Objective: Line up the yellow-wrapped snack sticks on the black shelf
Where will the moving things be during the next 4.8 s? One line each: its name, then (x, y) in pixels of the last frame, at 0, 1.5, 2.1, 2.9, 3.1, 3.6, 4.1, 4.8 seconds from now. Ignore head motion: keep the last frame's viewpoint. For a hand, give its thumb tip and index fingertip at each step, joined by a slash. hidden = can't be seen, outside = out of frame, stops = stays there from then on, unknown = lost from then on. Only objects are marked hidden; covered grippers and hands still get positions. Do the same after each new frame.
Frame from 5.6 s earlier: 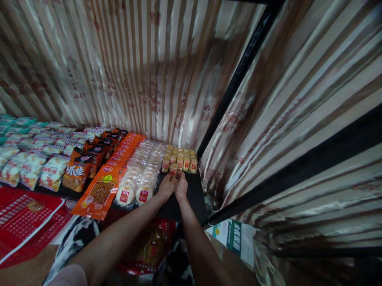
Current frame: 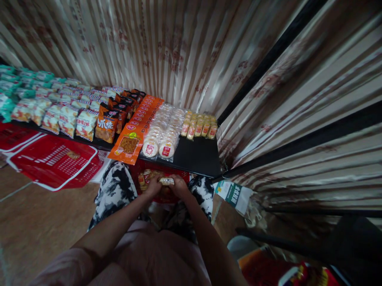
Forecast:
yellow-wrapped snack stick: (167, 181) (184, 177) (190, 170) (195, 166) (196, 164) (200, 164) (199, 164) (203, 165)
left hand: (161, 184)/(165, 176) (176, 182)/(177, 172) (188, 178)/(184, 172) (188, 175)/(188, 168) (187, 173)/(188, 165) (189, 174)/(196, 168) (188, 177)/(195, 170) (193, 169)/(190, 161)
right hand: (170, 184)/(168, 179) (190, 179)/(191, 171) (196, 171)/(198, 166) (200, 169)/(201, 166) (200, 167)/(200, 164) (199, 166)/(198, 163) (200, 167)/(201, 162) (202, 166)/(207, 165)

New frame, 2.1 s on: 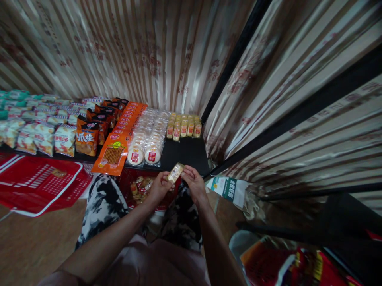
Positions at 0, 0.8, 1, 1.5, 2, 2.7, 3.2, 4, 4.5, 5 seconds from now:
yellow-wrapped snack stick: (175, 173) (178, 168) (179, 167) (182, 166) (182, 166) (185, 166) (183, 163) (189, 148) (188, 139) (185, 135)
left hand: (174, 182)/(171, 175) (175, 177)/(174, 170) (173, 177)/(174, 168) (175, 177)/(181, 169) (175, 180)/(181, 172) (179, 171)/(176, 163) (179, 162)/(179, 156) (180, 159)/(183, 149) (182, 153)/(182, 144) (183, 152)/(182, 143)
right hand: (182, 173)/(185, 168) (185, 170)/(187, 167) (185, 169)/(186, 165) (183, 167)/(183, 165) (185, 168)/(186, 163) (187, 167)/(193, 164) (186, 168)/(188, 160) (188, 151)/(191, 148) (187, 141)/(191, 138) (185, 137)/(189, 135)

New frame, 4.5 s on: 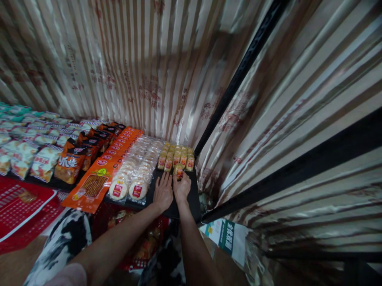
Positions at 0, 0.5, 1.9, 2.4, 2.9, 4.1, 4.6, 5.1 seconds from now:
left hand: (170, 188)/(172, 177) (171, 187)/(171, 176) (171, 195)/(174, 186) (136, 235)/(143, 234) (119, 234)/(120, 233) (131, 232)/(138, 224) (124, 235)/(126, 234) (123, 228)/(125, 224)
right hand: (177, 175)/(182, 172) (175, 170)/(179, 168) (178, 185)/(174, 179) (143, 229)/(134, 222) (129, 249)/(126, 252) unknown

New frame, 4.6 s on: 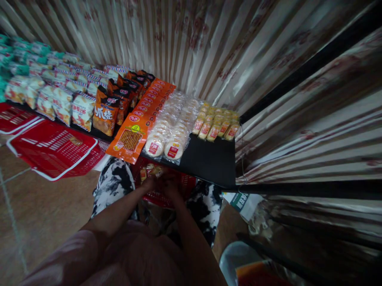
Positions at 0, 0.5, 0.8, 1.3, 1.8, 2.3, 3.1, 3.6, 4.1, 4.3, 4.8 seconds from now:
yellow-wrapped snack stick: hidden (160, 179) (163, 181) (166, 184) (174, 187) (185, 183) (199, 170) (208, 162) (213, 159) (216, 157) (220, 149)
left hand: (157, 183)/(158, 183) (156, 179)/(158, 176) (158, 179)/(159, 174) (161, 180)/(165, 177) (170, 182)/(177, 179) (181, 178)/(188, 170) (193, 175)/(198, 168) (203, 170)/(209, 164) (211, 165)/(216, 162) (212, 164)/(218, 161) (219, 157)/(223, 153)
right hand: (163, 185)/(162, 187) (166, 188)/(163, 188) (168, 189)/(166, 190) (173, 193)/(172, 191) (179, 196)/(176, 195) (188, 191)/(188, 189) (207, 178)/(206, 174) (217, 170)/(215, 164) (214, 168)/(220, 160) (217, 166)/(224, 157) (222, 158)/(229, 150)

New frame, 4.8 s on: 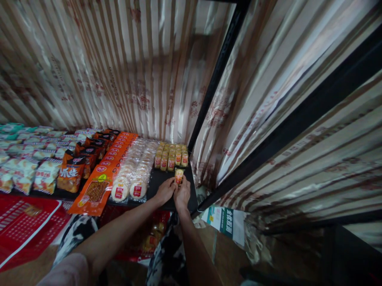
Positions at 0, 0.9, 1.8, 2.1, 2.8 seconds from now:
yellow-wrapped snack stick: (178, 176) (181, 166) (178, 164) stops
left hand: (174, 184)/(178, 180) (176, 178)/(177, 172) (174, 178)/(176, 172) (173, 179)/(177, 174) (170, 193)/(174, 190)
right hand: (178, 184)/(182, 175) (180, 173)/(182, 170) (180, 173)/(179, 167) (180, 174)/(179, 167) (175, 187)/(172, 180)

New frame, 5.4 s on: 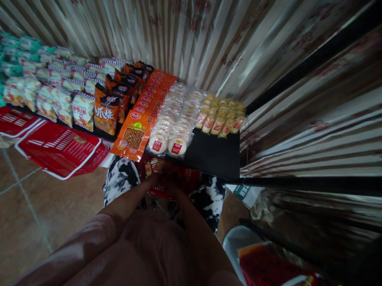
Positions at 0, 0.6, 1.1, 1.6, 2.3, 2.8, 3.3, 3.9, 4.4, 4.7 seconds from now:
yellow-wrapped snack stick: hidden hidden (161, 178) (164, 179) (165, 183) (172, 185) (183, 186) (198, 185) (202, 182) (205, 181)

